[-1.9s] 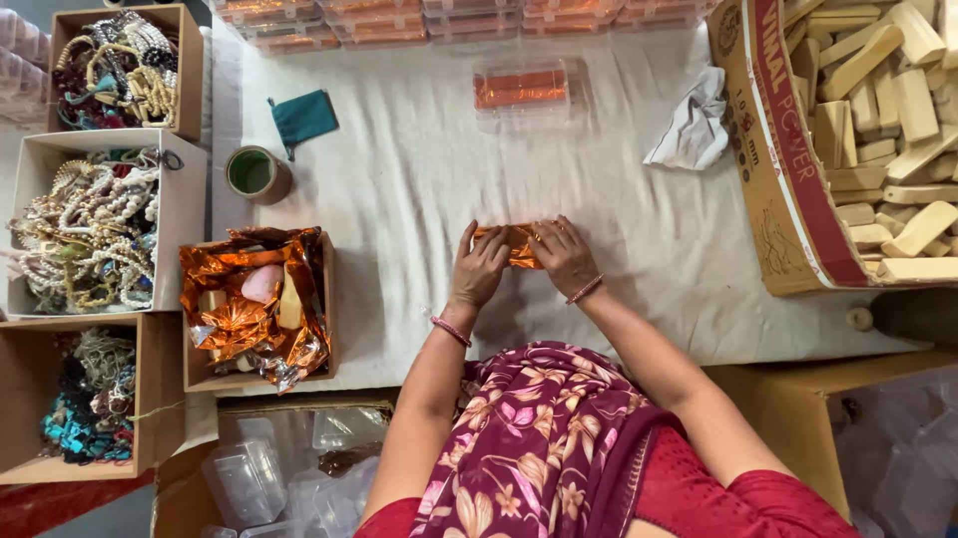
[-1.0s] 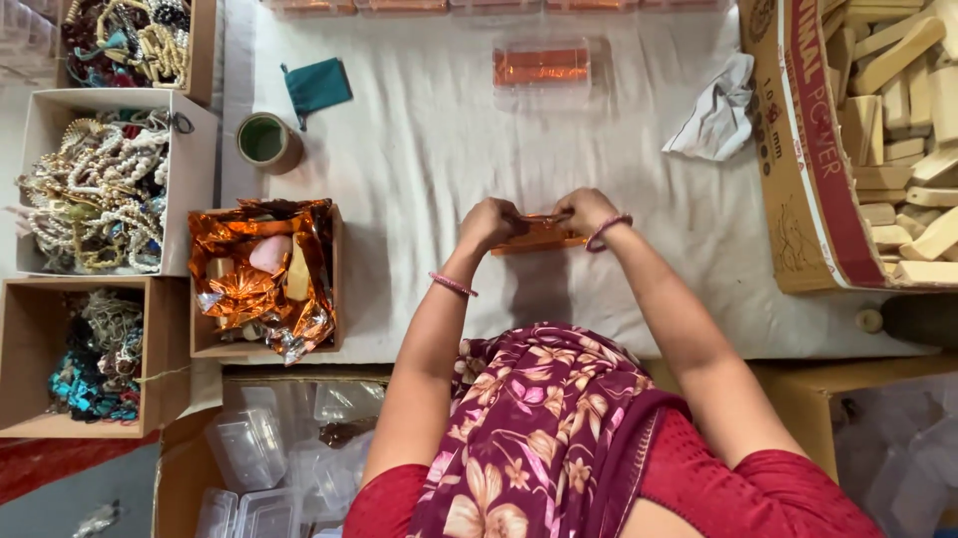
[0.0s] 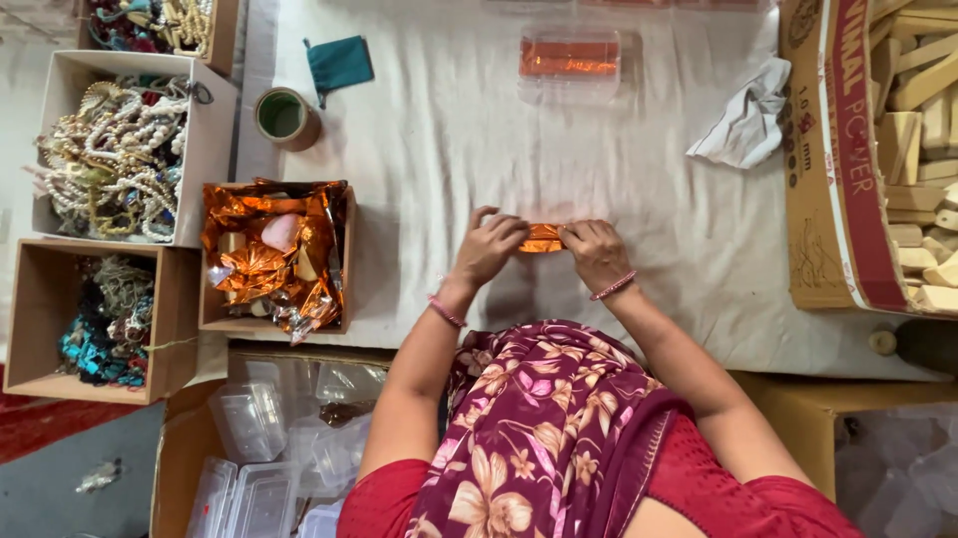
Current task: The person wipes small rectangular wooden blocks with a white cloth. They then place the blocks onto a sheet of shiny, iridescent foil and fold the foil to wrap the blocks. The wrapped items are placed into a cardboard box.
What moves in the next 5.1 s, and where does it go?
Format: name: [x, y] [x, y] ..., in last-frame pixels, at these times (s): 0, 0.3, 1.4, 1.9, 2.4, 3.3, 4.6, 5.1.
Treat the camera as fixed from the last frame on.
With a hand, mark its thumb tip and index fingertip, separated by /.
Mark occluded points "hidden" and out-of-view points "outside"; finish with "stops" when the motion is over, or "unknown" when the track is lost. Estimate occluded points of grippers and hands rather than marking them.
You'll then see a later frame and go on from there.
orange foil-wrapped packet: [542, 238] [544, 235] [556, 221] [555, 223] [543, 221] [577, 223] [553, 217] [569, 196]
left hand: [520, 238]/[524, 234] [520, 256]/[515, 232] [543, 211]/[541, 209] [538, 210]/[539, 210] [518, 235]/[524, 217] [548, 231]/[554, 220] [528, 229]/[543, 209] [537, 215]/[548, 198]
right hand: [570, 239]/[562, 230] [569, 240]/[562, 230] [576, 217]/[577, 215] [570, 242]/[570, 215] [570, 241]/[570, 215] [587, 242]/[603, 214] [571, 227]/[563, 214] [574, 215]/[563, 197]

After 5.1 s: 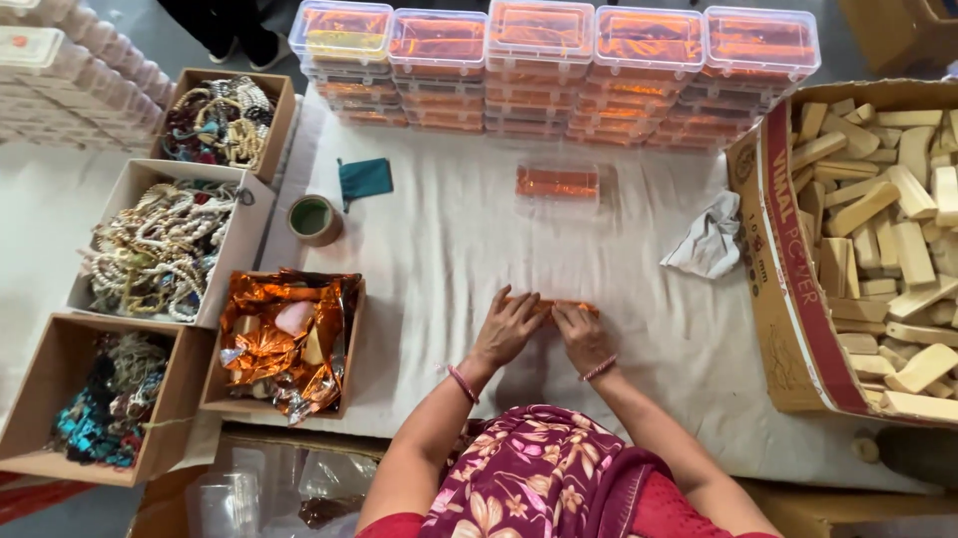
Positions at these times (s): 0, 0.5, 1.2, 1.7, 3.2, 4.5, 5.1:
orange foil-wrapped packet: [561, 308] [557, 292] [561, 209] [563, 222] [559, 217] hidden hidden
clear plastic box with orange foil: [557, 188] [557, 188] [557, 183] [565, 210] [563, 200] [557, 197] [443, 189]
left hand: [533, 323]/[543, 308] [546, 231]/[542, 229] [550, 222]/[552, 194] [546, 224]/[546, 207] [541, 210]/[544, 198] [487, 273]/[486, 256] [455, 331]/[449, 309]
right hand: [566, 325]/[556, 308] [587, 307]/[579, 290] [580, 215]/[574, 205] [579, 221]/[573, 215] [575, 212]/[569, 204] [555, 238]/[552, 216] [477, 214]/[467, 210]

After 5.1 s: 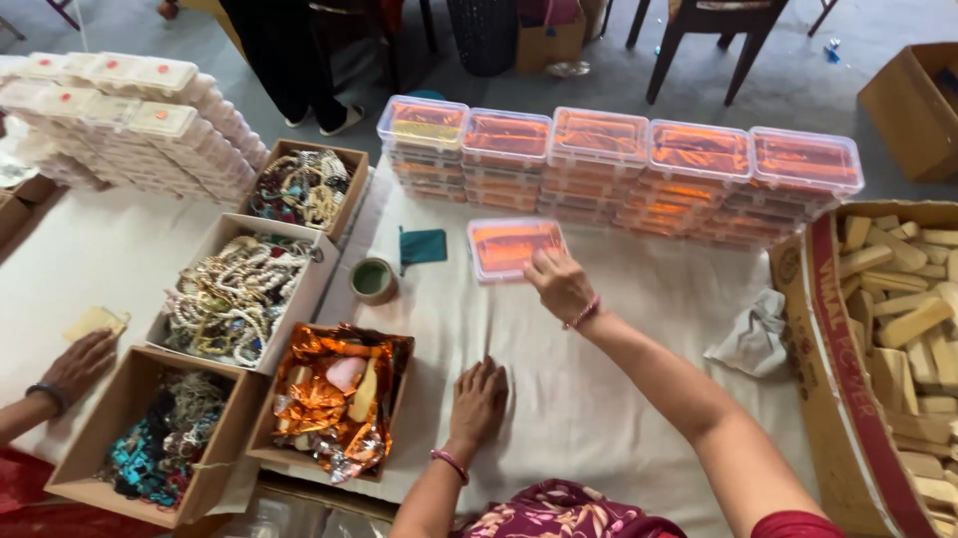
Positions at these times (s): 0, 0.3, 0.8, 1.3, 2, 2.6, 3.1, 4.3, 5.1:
clear plastic box with orange foil: [516, 248] [495, 131] [507, 117] [508, 127] stops
white cloth: [751, 336] [751, 336] [751, 336] [751, 336] [751, 336] [751, 336] [751, 336] [567, 403] [631, 427]
small wooden block: hidden hidden hidden hidden hidden [803, 294] [573, 406] hidden hidden
small wooden block: hidden hidden hidden hidden hidden [889, 319] [582, 411] stops
left hand: [501, 388]/[498, 365] [502, 390]/[500, 366] [497, 389]/[495, 366] [511, 381]/[509, 356] [540, 414]/[520, 371] [528, 423]/[511, 369] [537, 424]/[509, 375] [615, 452]/[606, 442] [607, 390]/[613, 380]
right hand: [540, 274]/[531, 270] [504, 159]/[501, 155] [509, 141]/[510, 138] [530, 290]/[535, 247] [877, 365]/[899, 364] [795, 329]/[807, 286] [603, 356]/[619, 315] [594, 378]/[605, 362] [631, 398]/[647, 383]

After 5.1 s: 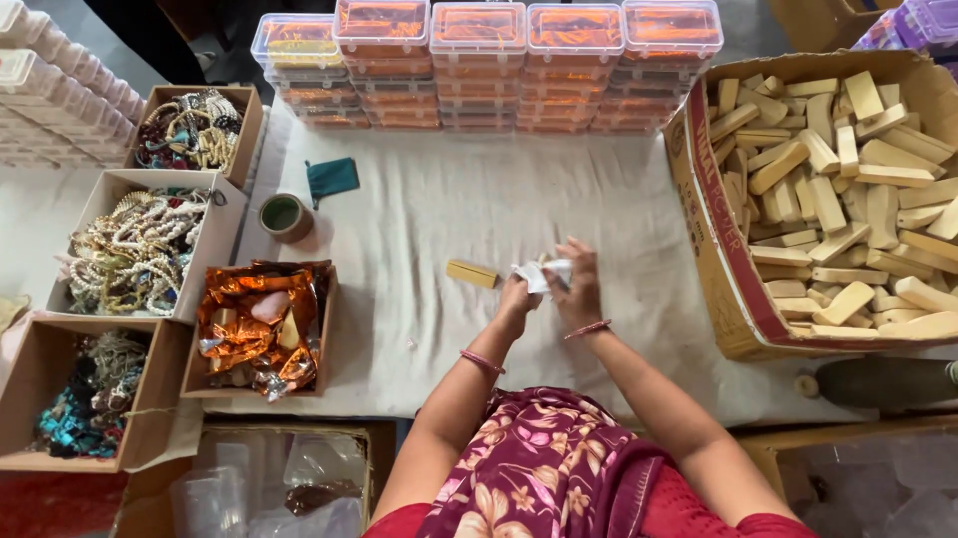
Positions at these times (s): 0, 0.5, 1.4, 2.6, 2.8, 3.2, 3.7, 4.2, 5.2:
white cloth: [542, 273] [557, 253] [533, 247] [544, 259] [498, 258] [488, 248] [495, 250] [496, 240] [506, 228]
left hand: [537, 274]/[542, 266] [531, 274]/[548, 268] [494, 238]/[528, 228] [499, 288]/[501, 274] [505, 256]/[512, 256] [488, 258]/[509, 247] [484, 250]/[510, 245] [480, 246]/[516, 244] [508, 254]/[525, 258]
right hand: [551, 266]/[563, 250] [560, 288]/[547, 278] [522, 270]/[513, 245] [555, 271]/[541, 253] [499, 274]/[506, 248] [484, 275]/[486, 244] [493, 275]/[494, 256] [496, 265]/[496, 245] [512, 235]/[508, 233]

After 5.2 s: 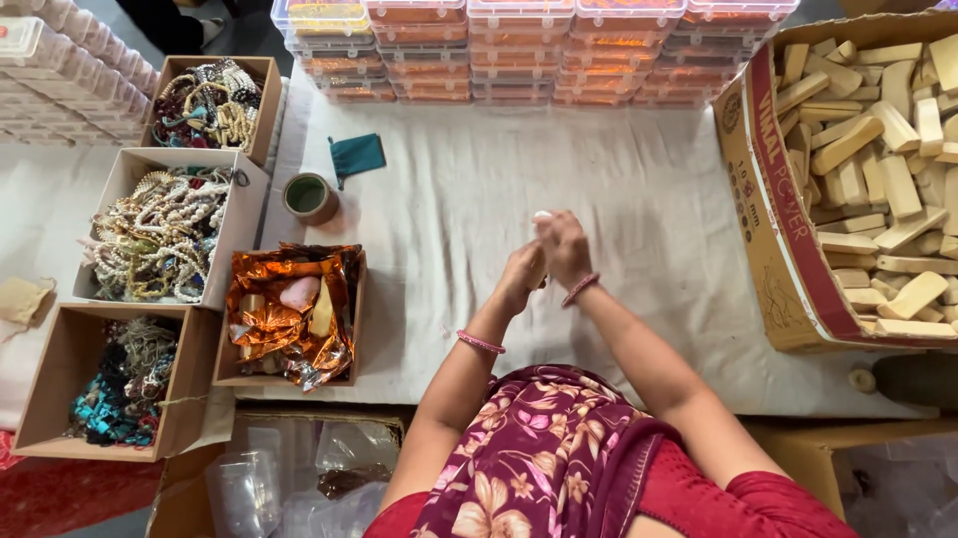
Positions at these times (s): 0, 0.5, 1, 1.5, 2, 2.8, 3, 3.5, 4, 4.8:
white cloth: [542, 221] [557, 257] [574, 285] [520, 272] [521, 256] [571, 266] [536, 255] [541, 234] [540, 255] [574, 245]
small wooden block: hidden hidden [536, 245] hidden hidden [569, 255] [584, 247] [584, 247] [584, 247] [569, 272]
small wooden block: hidden [541, 269] [564, 255] [562, 240] hidden hidden hidden hidden hidden [546, 264]
left hand: [535, 241]/[552, 244] [545, 249]/[555, 250] [538, 250]/[543, 248] [525, 245]/[544, 235] [522, 247]/[541, 232] [536, 269]/[528, 244] [532, 251]/[534, 239] [537, 243]/[560, 247] [545, 253]/[562, 240] [550, 253]/[556, 253]
right hand: [541, 223]/[537, 220] [564, 223]/[552, 225] [569, 229]/[571, 229] [515, 275]/[515, 243] [510, 270]/[511, 248] [577, 264]/[569, 240] [531, 262]/[531, 240] [533, 254]/[530, 237] [519, 295]/[518, 262] [578, 219]/[576, 216]

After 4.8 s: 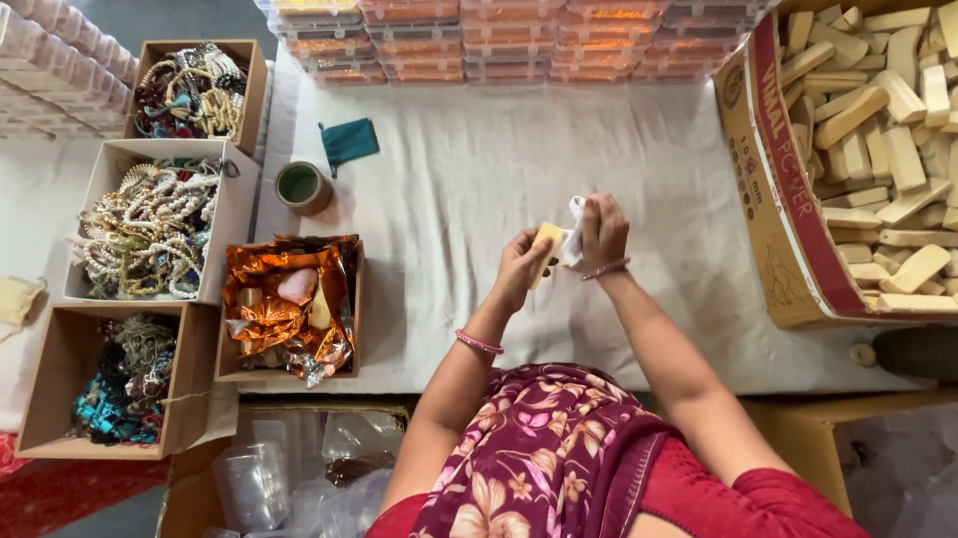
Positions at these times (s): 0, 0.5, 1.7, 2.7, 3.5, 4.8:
white cloth: [575, 232] [573, 232] [562, 275] [542, 239] [555, 263] [535, 265]
small wooden block: [571, 259] [561, 275] [558, 260] [535, 227] [530, 243] hidden
small wooden block: [546, 251] [561, 251] [554, 250] [533, 226] [519, 237] hidden
left hand: [551, 240]/[557, 240] [557, 245]/[567, 250] [483, 237]/[521, 226] [532, 230]/[533, 216] [516, 233]/[497, 213] [524, 285]/[520, 243]
right hand: [580, 205]/[577, 202] [572, 217]/[568, 214] [560, 244]/[566, 228] [540, 235]/[548, 208] [536, 252]/[536, 233] [524, 288]/[525, 258]

